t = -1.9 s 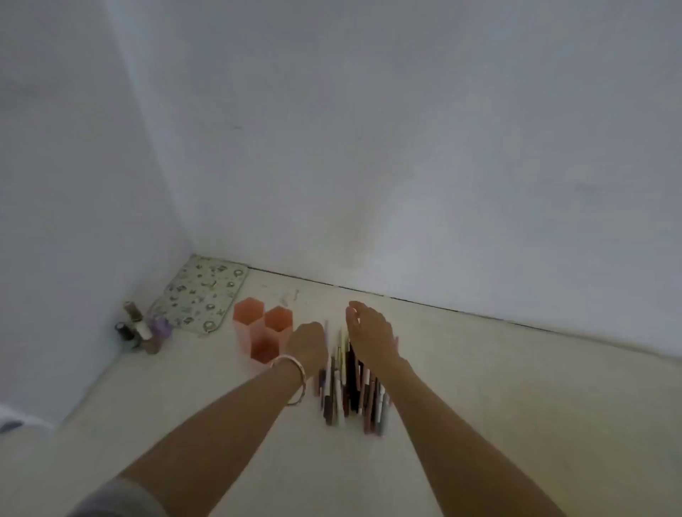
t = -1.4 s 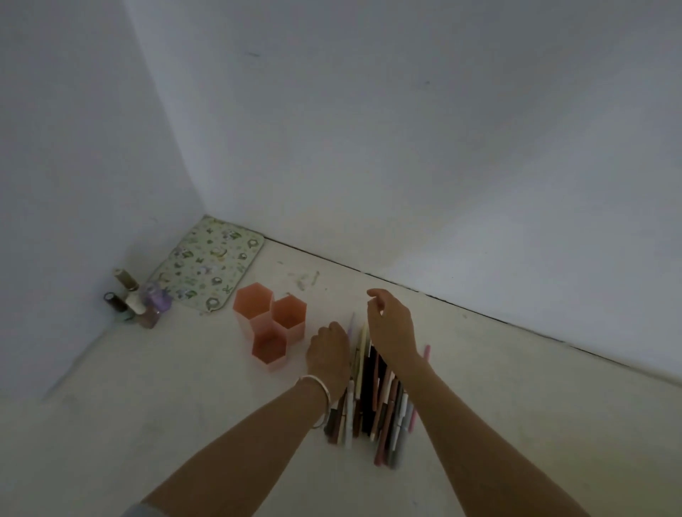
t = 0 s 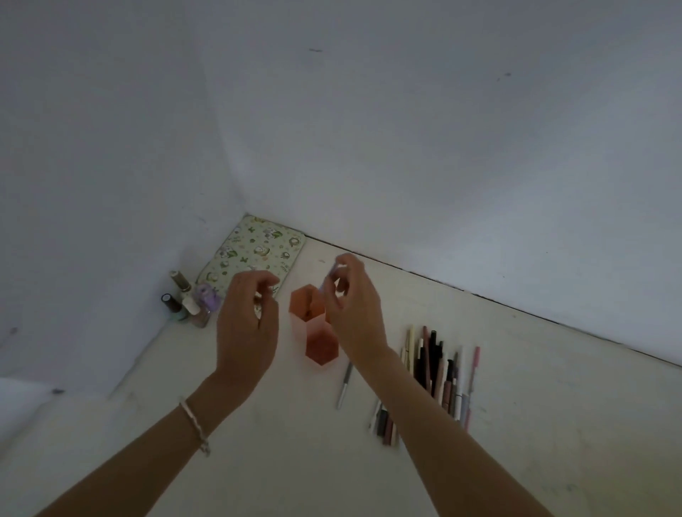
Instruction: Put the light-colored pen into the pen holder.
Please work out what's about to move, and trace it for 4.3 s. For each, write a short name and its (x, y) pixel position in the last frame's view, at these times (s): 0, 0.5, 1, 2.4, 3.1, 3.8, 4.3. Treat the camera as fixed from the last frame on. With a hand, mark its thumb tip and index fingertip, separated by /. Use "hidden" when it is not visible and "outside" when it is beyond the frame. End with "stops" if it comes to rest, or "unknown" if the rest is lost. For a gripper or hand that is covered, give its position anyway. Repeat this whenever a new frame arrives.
lavender pen: (331, 276) (314, 292) (314, 292) (314, 292) (314, 292) hidden hidden
slim gray and white pen: (344, 385) (368, 332) (378, 303) (306, 293) (306, 293) hidden hidden
slim white pen: hidden (383, 400) (383, 400) (383, 400) (388, 291) (303, 249) (304, 299)
pale green pen: hidden hidden hidden hidden hidden (425, 320) (369, 266)
left hand: (264, 295)/(276, 281) (369, 355)/(374, 347) (382, 293)/(383, 239) (373, 347)/(377, 336) (390, 293)/(385, 246) (301, 235)/(275, 187) (288, 298)/(290, 276)
right hand: (324, 280)/(328, 266) (457, 293)/(452, 275) (414, 325)/(417, 313) (410, 276)/(405, 263) (421, 325)/(417, 319) (446, 268)/(446, 266) (406, 229)/(409, 221)

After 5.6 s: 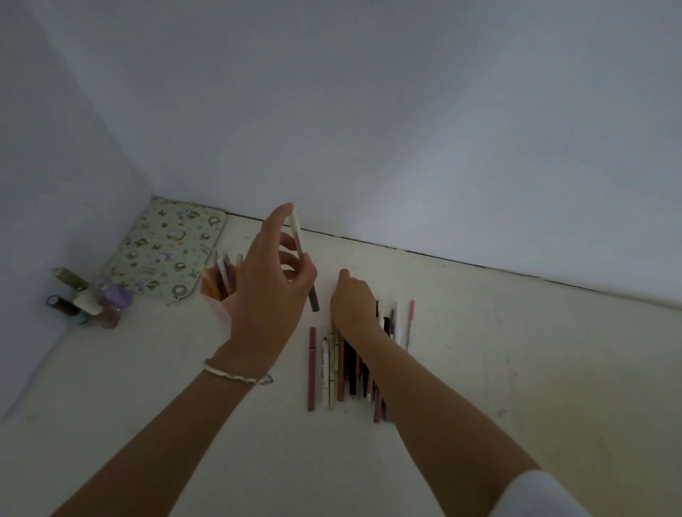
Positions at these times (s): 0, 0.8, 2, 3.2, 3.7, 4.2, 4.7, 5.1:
white pen with dark cap: (304, 259) (212, 279) hidden hidden hidden hidden hidden hidden
cream pen: hidden (250, 232) (238, 270) hidden hidden hidden hidden hidden
brown pen: (312, 369) (312, 369) (311, 287) (213, 284) (213, 284) hidden hidden hidden
white pen with gray tip: (325, 372) (325, 372) (325, 372) (325, 372) (311, 326) (294, 271) (149, 236) (214, 284)
slim beige pen: (331, 368) (331, 368) (331, 368) (331, 368) (331, 368) (329, 364) (313, 262) (259, 236)
left hand: (308, 253)/(290, 204) (186, 283)/(146, 238) (314, 269)/(308, 239) (153, 298)/(155, 277) (323, 337)/(320, 326) (294, 256)/(285, 228) (148, 231)/(119, 206) (165, 287)/(144, 252)
right hand: (344, 292)/(342, 285) (278, 207)/(282, 188) (351, 295)/(349, 286) (248, 243)/(245, 233) (385, 247)/(373, 235) (339, 302)/(342, 294) (347, 210)/(346, 202) (285, 200)/(285, 185)

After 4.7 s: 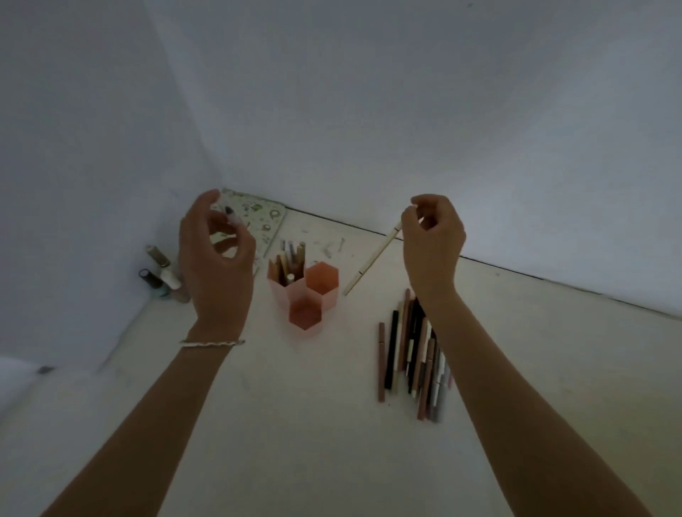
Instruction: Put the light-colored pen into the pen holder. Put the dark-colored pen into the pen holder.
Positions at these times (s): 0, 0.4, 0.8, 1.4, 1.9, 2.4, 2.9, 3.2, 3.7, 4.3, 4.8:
white pen with gray tip: (239, 222) (281, 271) hidden hidden hidden hidden hidden hidden hidden hidden hidden
slim beige pen: (374, 257) (328, 229) (299, 263) (298, 259) hidden hidden hidden hidden hidden hidden hidden
brown pen: (382, 361) (382, 361) (382, 361) (376, 314) (371, 268) (323, 251) (272, 255) (275, 270) (275, 270) hidden hidden
black pen: (391, 350) (391, 350) (391, 350) (391, 350) (391, 350) (390, 349) (344, 214) (296, 244) (294, 260) hidden hidden
beige pen: hidden hidden hidden (395, 359) (395, 359) (395, 359) (395, 359) (395, 359) (395, 359) (398, 310) (400, 272)
left hand: (235, 218)/(215, 194) (240, 269)/(226, 236) (233, 264)/(229, 232) (386, 341)/(378, 317) (371, 252)/(370, 221) (321, 235)/(314, 203) (271, 255)/(269, 234) (224, 262)/(228, 236) (355, 284)/(360, 269) (403, 331)/(391, 310) (405, 262)/(398, 223)
right hand: (411, 210)/(410, 202) (359, 197)/(360, 183) (298, 264)/(299, 251) (458, 269)/(446, 257) (394, 314)/(393, 310) (386, 303)/(390, 299) (375, 192)/(381, 171) (316, 230)/(316, 213) (404, 244)/(396, 224) (505, 297)/(492, 284) (467, 314)/(470, 312)

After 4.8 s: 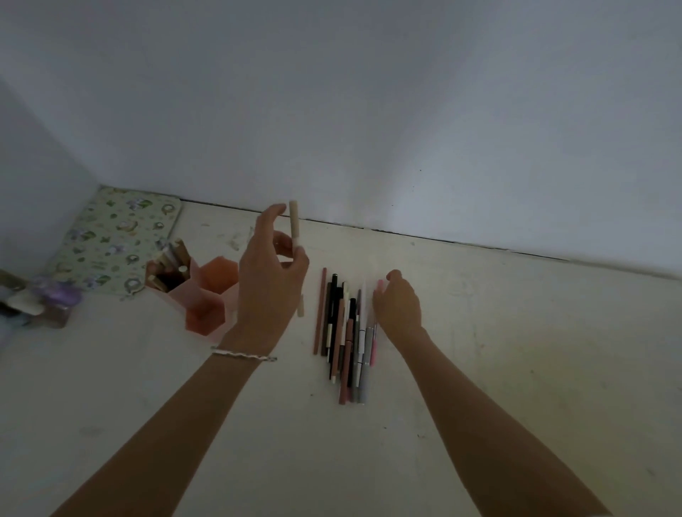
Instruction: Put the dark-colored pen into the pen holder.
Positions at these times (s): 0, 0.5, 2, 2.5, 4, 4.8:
beige pen: (297, 257) (91, 210) (178, 258) hidden hidden hidden
pink and silver pen: (375, 324) (322, 198) (190, 264) hidden hidden hidden
rose brown pen: (320, 311) (320, 311) (324, 292) (288, 249) (193, 258) hidden
white pen: (369, 320) (369, 320) (369, 320) (364, 305) (223, 265) (223, 265)
dark olive pen: (327, 320) (327, 320) (327, 320) (327, 320) (256, 290) (308, 246)
left hand: (299, 246)/(283, 204) (95, 221)/(25, 165) (316, 307)/(313, 294) (294, 253)/(293, 244) (272, 304)/(280, 285) (306, 258)/(309, 210)
right hand: (385, 289)/(388, 286) (355, 165)/(360, 138) (430, 292)/(418, 273) (363, 294)/(368, 288) (339, 231)/(331, 197) (374, 334)/(375, 329)

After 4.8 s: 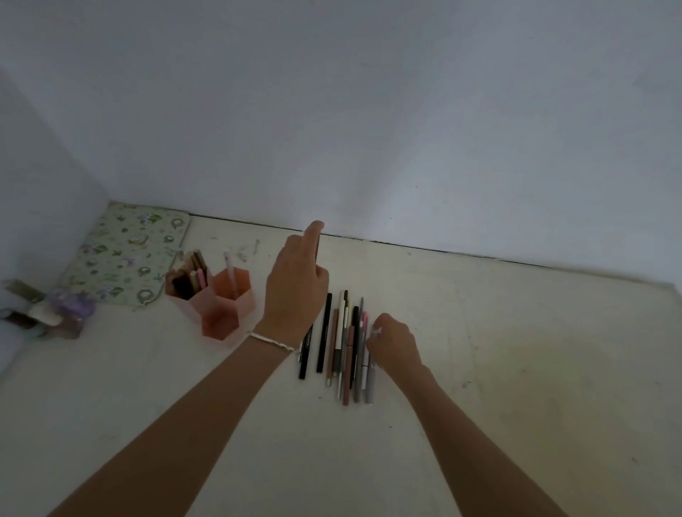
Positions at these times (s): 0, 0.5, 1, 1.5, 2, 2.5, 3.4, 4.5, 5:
dark olive pen: (318, 256) (285, 264) (253, 271) (221, 279) (221, 279) hidden hidden hidden hidden
light gray pen: (372, 366) (336, 260) (240, 262) (246, 277) (246, 277) hidden hidden hidden hidden
black and cream pen: (314, 312) (314, 312) (311, 304) (308, 296) (315, 244) (222, 224) (220, 268) (220, 268) hidden
pale pinkish white pen: hidden (368, 348) (368, 348) (368, 348) (368, 348) (371, 256) hidden (244, 269) hidden
slim silver pen: hidden hidden hidden hidden (308, 322) (308, 322) (308, 322) (298, 277) (207, 229)
gray pen: (358, 368) (358, 368) (358, 368) (358, 368) (358, 368) (358, 368) (358, 368) (371, 360) (333, 248)
left hand: (315, 267)/(318, 223) (227, 251)/(229, 219) (188, 249)/(194, 214) (301, 302)/(297, 296) (316, 248)/(309, 213) (225, 227)/(206, 183) (269, 270)/(274, 252) (297, 262)/(280, 223) (201, 203)/(192, 180)
right hand: (377, 338)/(377, 334) (354, 237)/(356, 225) (246, 259)/(243, 250) (417, 275)/(405, 259) (387, 324)/(386, 308) (378, 248)/(390, 223) (329, 265)/(323, 241) (377, 316)/(374, 330) (365, 209)/(362, 199)

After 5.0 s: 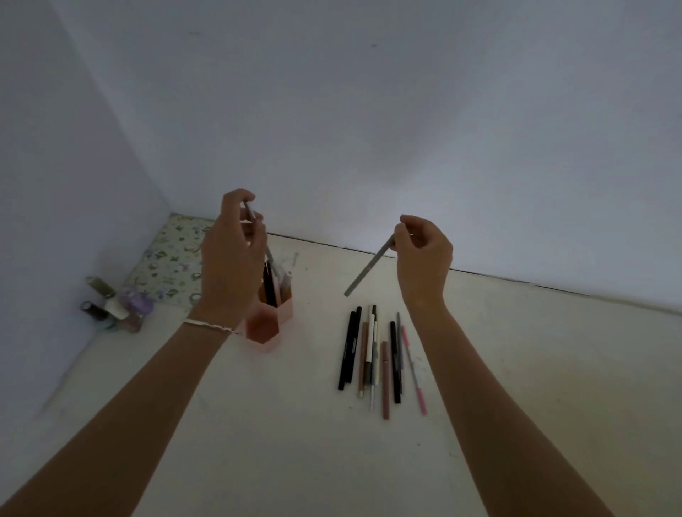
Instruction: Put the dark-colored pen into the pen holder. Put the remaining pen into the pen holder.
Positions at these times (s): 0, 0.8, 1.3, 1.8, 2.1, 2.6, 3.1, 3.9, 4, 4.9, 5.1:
slim silver pen: (262, 241) (258, 270) (258, 270) (258, 270) (258, 270) (258, 270) (258, 270) (258, 270) (258, 270) hidden hidden
gray pen: (371, 264) (312, 279) (284, 287) hidden hidden hidden hidden hidden hidden hidden hidden
black pen: (346, 351) (346, 351) (355, 336) (341, 265) (266, 229) (264, 277) (264, 277) (264, 277) (264, 277) hidden hidden
pink and silver pen: (413, 370) (413, 370) (413, 370) (459, 329) (420, 270) (309, 253) (295, 265) (281, 278) (281, 278) (281, 278) hidden
black pen with white lettering: (354, 344) (354, 344) (354, 344) (354, 344) (354, 344) (354, 344) (354, 344) (364, 317) (363, 314) (263, 280) (263, 280)
thick black pen: (395, 361) (395, 361) (395, 361) (395, 361) (395, 361) (395, 361) (395, 361) (440, 362) (437, 362) (284, 260) (267, 280)
left hand: (259, 219)/(254, 199) (323, 290)/(330, 275) (356, 335)/(350, 322) (343, 254)/(340, 213) (263, 220)/(250, 174) (231, 255)/(234, 223) (320, 287)/(332, 273) (363, 304)/(358, 265) (364, 300)/(363, 261) (220, 249)/(221, 216) (212, 247)/(214, 214)
right hand: (403, 229)/(400, 220) (372, 279)/(366, 266) (494, 341)/(481, 329) (448, 346)/(452, 323) (412, 271)/(448, 223) (310, 258)/(337, 215) (360, 275)/(358, 251) (428, 338)/(432, 339) (428, 340)/(429, 344) (320, 258)/(331, 231) (285, 283)/(284, 267)

